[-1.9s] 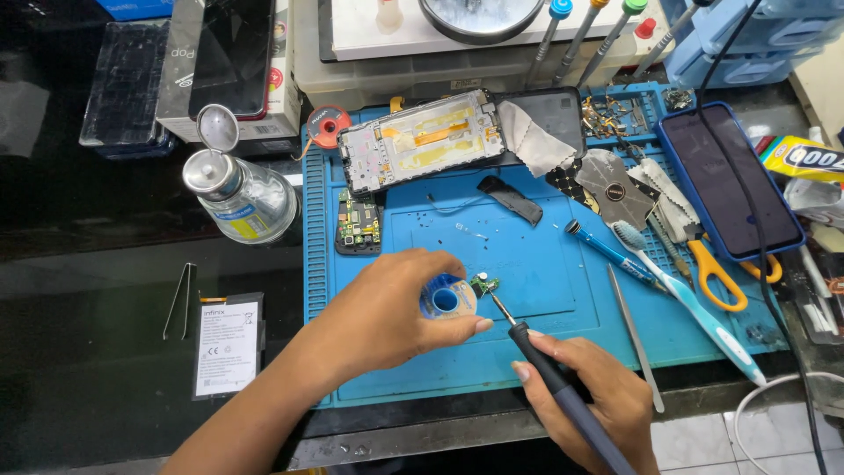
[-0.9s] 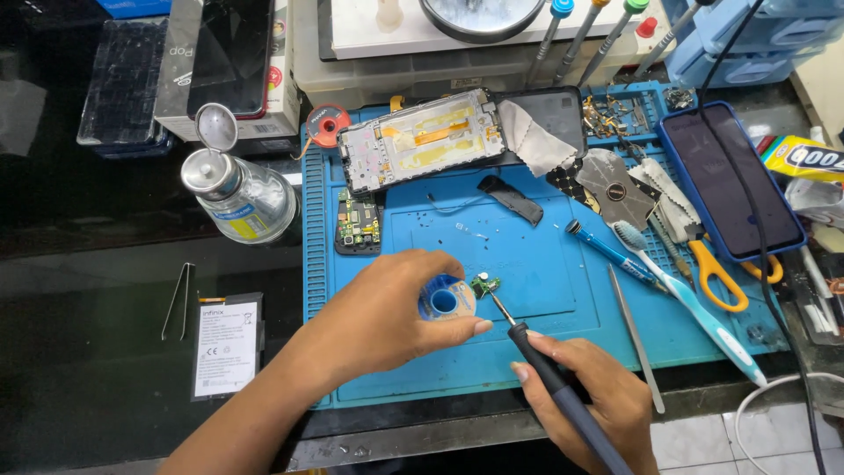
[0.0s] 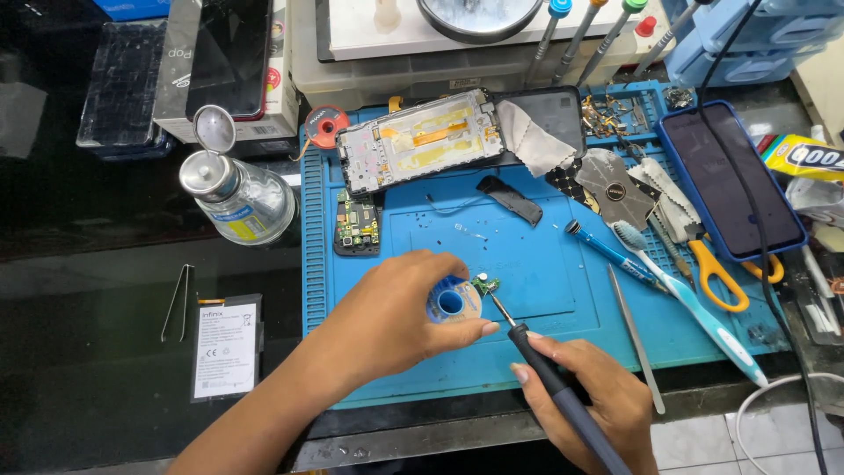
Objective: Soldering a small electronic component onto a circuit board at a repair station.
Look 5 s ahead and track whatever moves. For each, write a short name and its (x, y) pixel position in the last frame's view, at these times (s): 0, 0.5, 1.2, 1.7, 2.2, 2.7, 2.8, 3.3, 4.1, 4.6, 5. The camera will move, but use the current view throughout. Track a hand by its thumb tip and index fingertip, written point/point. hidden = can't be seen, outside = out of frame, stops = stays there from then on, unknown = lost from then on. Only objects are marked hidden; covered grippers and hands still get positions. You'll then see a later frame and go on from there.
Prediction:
blue solder wire spool: (452, 302) (444, 300) (418, 289) (419, 291) hidden hidden hidden hidden (389, 283) stops
left hand: (493, 332)/(465, 283) (483, 329)/(458, 278) (450, 320)/(423, 269) (449, 340)/(426, 254) (440, 312)/(446, 315) (437, 308)/(446, 315) (436, 305)/(445, 316) (436, 300)/(448, 315) (438, 300)/(450, 319) stops

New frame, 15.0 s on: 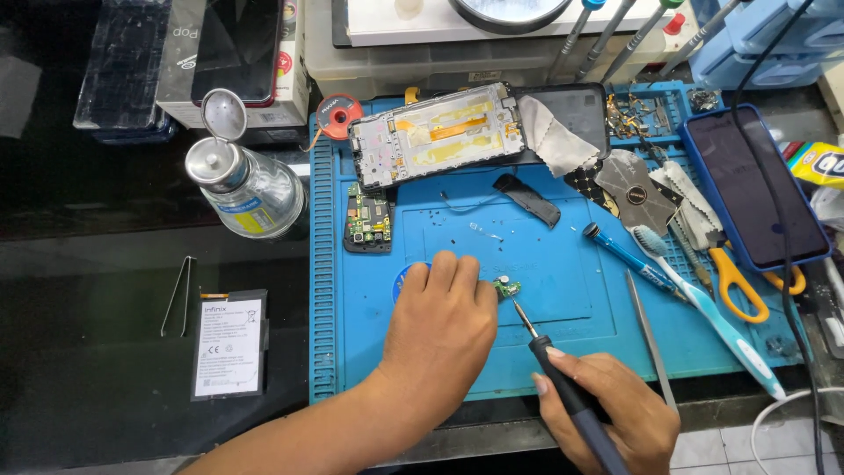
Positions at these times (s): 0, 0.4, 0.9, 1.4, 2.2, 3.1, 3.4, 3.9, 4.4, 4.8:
left hand: (457, 302)/(467, 319) (455, 304)/(466, 312) (450, 303)/(465, 308) (459, 298)/(473, 299) (456, 301)/(468, 304) (450, 302)/(463, 311) (450, 301)/(463, 312) (446, 304)/(465, 309) stops

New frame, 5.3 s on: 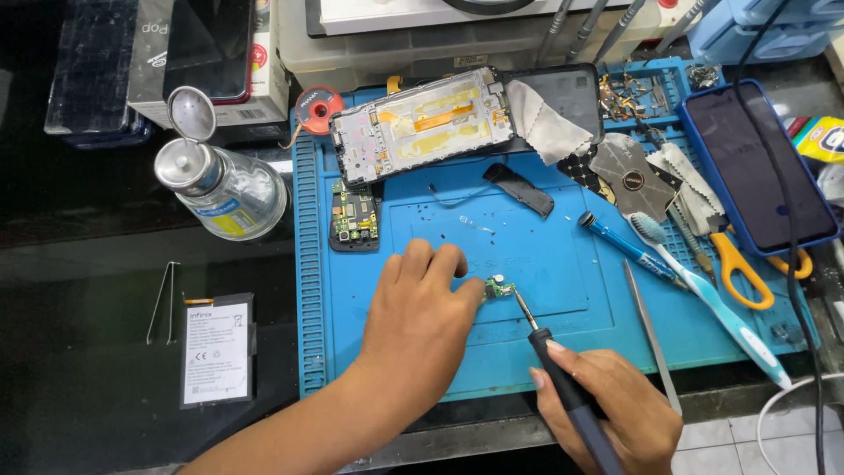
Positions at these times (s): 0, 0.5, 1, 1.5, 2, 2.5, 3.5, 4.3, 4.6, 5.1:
soldering iron: (572, 393) (573, 393) (573, 393) (574, 395) (587, 395) (599, 395) (643, 405) (621, 400) (653, 384) (631, 380)
blue solder wire spool: hidden hidden hidden hidden hidden hidden (462, 325) (480, 336) (504, 367) (470, 324)
left hand: (433, 301)/(460, 300) (436, 300)/(462, 300) (432, 302)/(462, 299) (431, 303)/(459, 302) (425, 308)/(460, 300) (435, 308)/(388, 248) (425, 343)/(493, 324) (463, 384)/(516, 325) (490, 416)/(543, 349) (479, 377)/(517, 293)
right hand: (536, 373)/(552, 345) (535, 370)/(552, 347) (533, 376)/(550, 345) (537, 373)/(552, 347) (547, 373)/(565, 347) (562, 367)/(584, 345) (592, 370)/(607, 341) (570, 368)/(590, 337) (584, 376)/(604, 366) (565, 340)/(578, 339)

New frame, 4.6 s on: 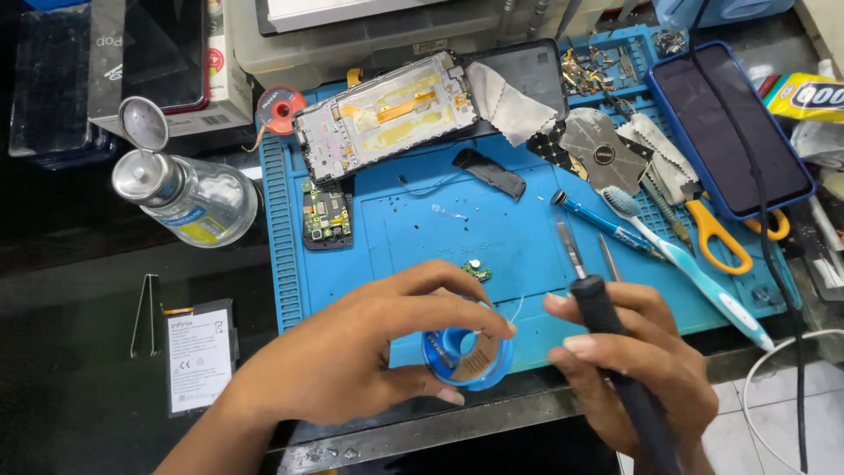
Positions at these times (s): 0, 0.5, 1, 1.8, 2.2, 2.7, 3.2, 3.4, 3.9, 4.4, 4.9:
soldering iron: (622, 359) (603, 357) (579, 369) (625, 340) (665, 342) (629, 317) (584, 309) (579, 306) (600, 304) (591, 310) (594, 310)
blue solder wire spool: (467, 354) (432, 314) (448, 315) (305, 258) (283, 317) stops
short piece of solder wire: (518, 310) hidden hidden hidden hidden (509, 272) (491, 265) (493, 267) (497, 270) (495, 276) (498, 278)
left hand: (461, 404)/(508, 332) (450, 365)/(480, 278) (445, 357)/(486, 283) (317, 289)/(311, 220) (321, 350)/(298, 269) (516, 289)/(495, 257) (478, 265)/(484, 267) (479, 266)/(482, 271) (479, 272)/(461, 277) (482, 274)/(463, 276) (489, 279)/(481, 280)
right hand: (557, 357)/(574, 345) (539, 322)/(548, 320) (524, 334)/(530, 348) (573, 278)/(595, 282) (548, 279)/(586, 263) (526, 254)/(559, 236) (504, 279)/(532, 256) (505, 279)/(528, 263) (521, 273)/(550, 258) (520, 282)/(545, 261) (517, 277)/(541, 254)

